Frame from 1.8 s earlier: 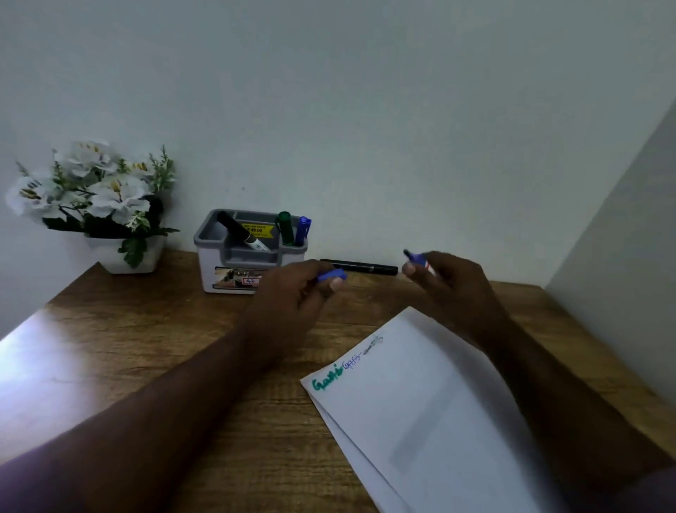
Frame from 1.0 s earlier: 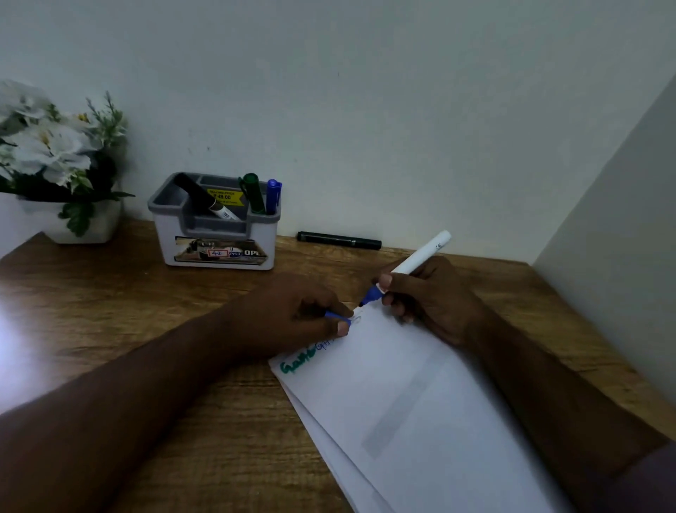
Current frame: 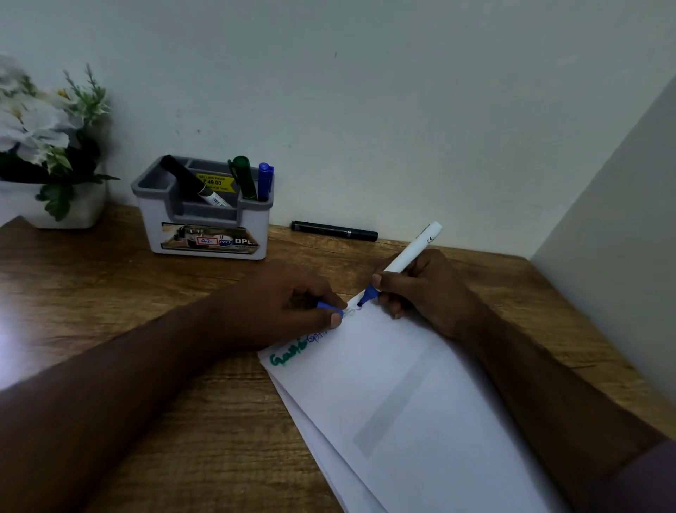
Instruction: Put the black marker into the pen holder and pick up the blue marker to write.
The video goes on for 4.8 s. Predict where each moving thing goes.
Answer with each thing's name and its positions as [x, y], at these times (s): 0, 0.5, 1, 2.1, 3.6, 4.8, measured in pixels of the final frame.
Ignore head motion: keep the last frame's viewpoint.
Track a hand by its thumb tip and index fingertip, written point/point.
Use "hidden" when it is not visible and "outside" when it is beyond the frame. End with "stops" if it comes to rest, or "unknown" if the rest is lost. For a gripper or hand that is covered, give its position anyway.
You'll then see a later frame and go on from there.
white marker with blue tip: [402, 261] [418, 250] [417, 268] [418, 267] [417, 260] [382, 265]
blue marker cap: [330, 309] [329, 308] [330, 308] [329, 307] [329, 304] [319, 269]
left hand: [340, 313]/[350, 304] [339, 314]/[350, 301] [339, 314]/[349, 303] [339, 314]/[351, 302] [342, 308]/[350, 301] [329, 270]/[329, 266]
right hand: [369, 276]/[372, 285] [382, 256]/[381, 265] [385, 288]/[381, 287] [385, 285]/[378, 284] [383, 276]/[381, 278] [327, 262]/[324, 272]

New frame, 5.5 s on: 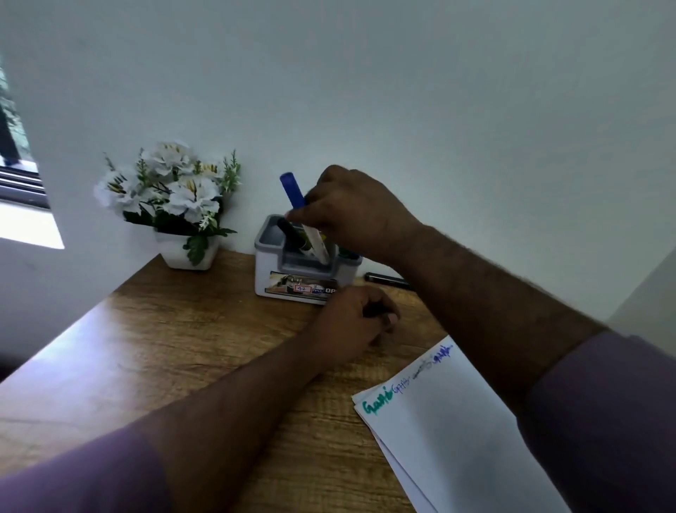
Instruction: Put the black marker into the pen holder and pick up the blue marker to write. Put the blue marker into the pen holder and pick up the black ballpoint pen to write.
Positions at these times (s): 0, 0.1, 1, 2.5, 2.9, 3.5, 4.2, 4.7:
white marker with blue tip: [307, 222] [305, 236] [303, 255] stops
blue marker cap: [292, 189] [294, 210] [290, 243] stops
all-black pen: [394, 281] [394, 281] [401, 287] [503, 296] [495, 308] [493, 308] [498, 306] [500, 304]
black pen cap: [377, 278] [377, 278] [383, 283] [423, 354] [402, 355] [406, 353] [418, 355] [418, 355]
left hand: [397, 311]/[403, 314] [397, 310]/[400, 314] [344, 294]/[350, 290] [427, 347]/[434, 362] [394, 353]/[406, 348] [400, 353]/[406, 351] [419, 347]/[423, 353] [421, 349]/[422, 355]
right hand: [302, 212]/[277, 198] [306, 233]/[278, 223] [410, 291]/[400, 288] [480, 310]/[474, 320] [471, 324]/[466, 330] [470, 326]/[467, 332] [473, 323]/[469, 329] [475, 321]/[475, 328]

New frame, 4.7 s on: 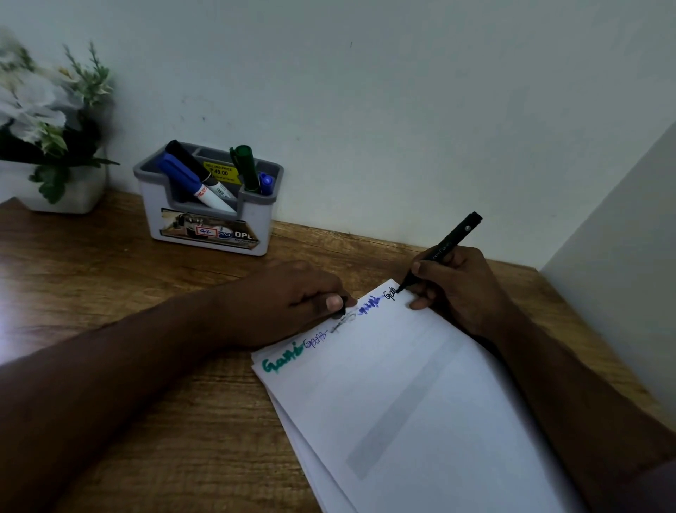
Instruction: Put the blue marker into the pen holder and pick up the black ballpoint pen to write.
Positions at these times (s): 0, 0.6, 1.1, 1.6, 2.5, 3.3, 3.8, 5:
all-black pen: [441, 250] [438, 254] [441, 251] [408, 253] [362, 262] [285, 211] [74, 105] [148, 166]
black pen cap: [342, 305] [342, 305] [343, 308] [317, 265] [305, 267] [235, 213] [0, 55] [128, 146]
left hand: [341, 296]/[348, 304] [341, 295]/[346, 304] [344, 302]/[355, 302] [329, 273]/[333, 261] [323, 278]/[330, 267] [265, 224]/[269, 200] [29, 61]/[34, 59] [234, 332]/[245, 311]
right hand: [410, 266]/[409, 274] [404, 271]/[402, 278] [406, 264]/[403, 269] [363, 265]/[366, 255] [330, 273]/[336, 262] [327, 277]/[344, 232] [300, 281]/[310, 294] [324, 367]/[329, 348]

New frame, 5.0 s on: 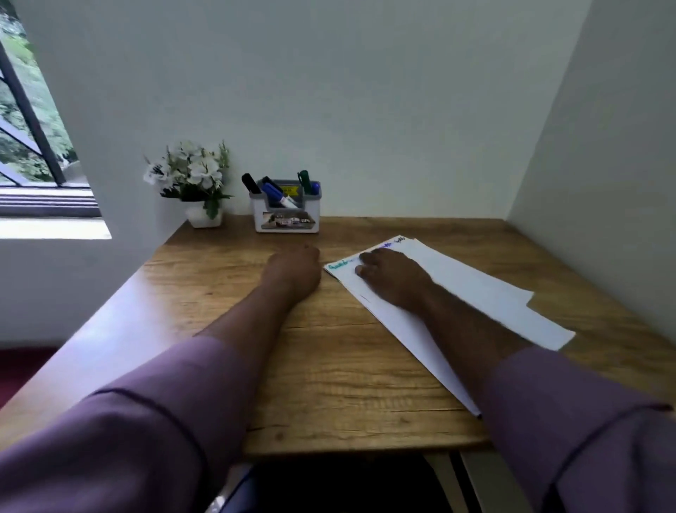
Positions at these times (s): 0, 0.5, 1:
left hand: [314, 259]/[316, 255] [319, 266]/[316, 251] [324, 271]/[318, 260]

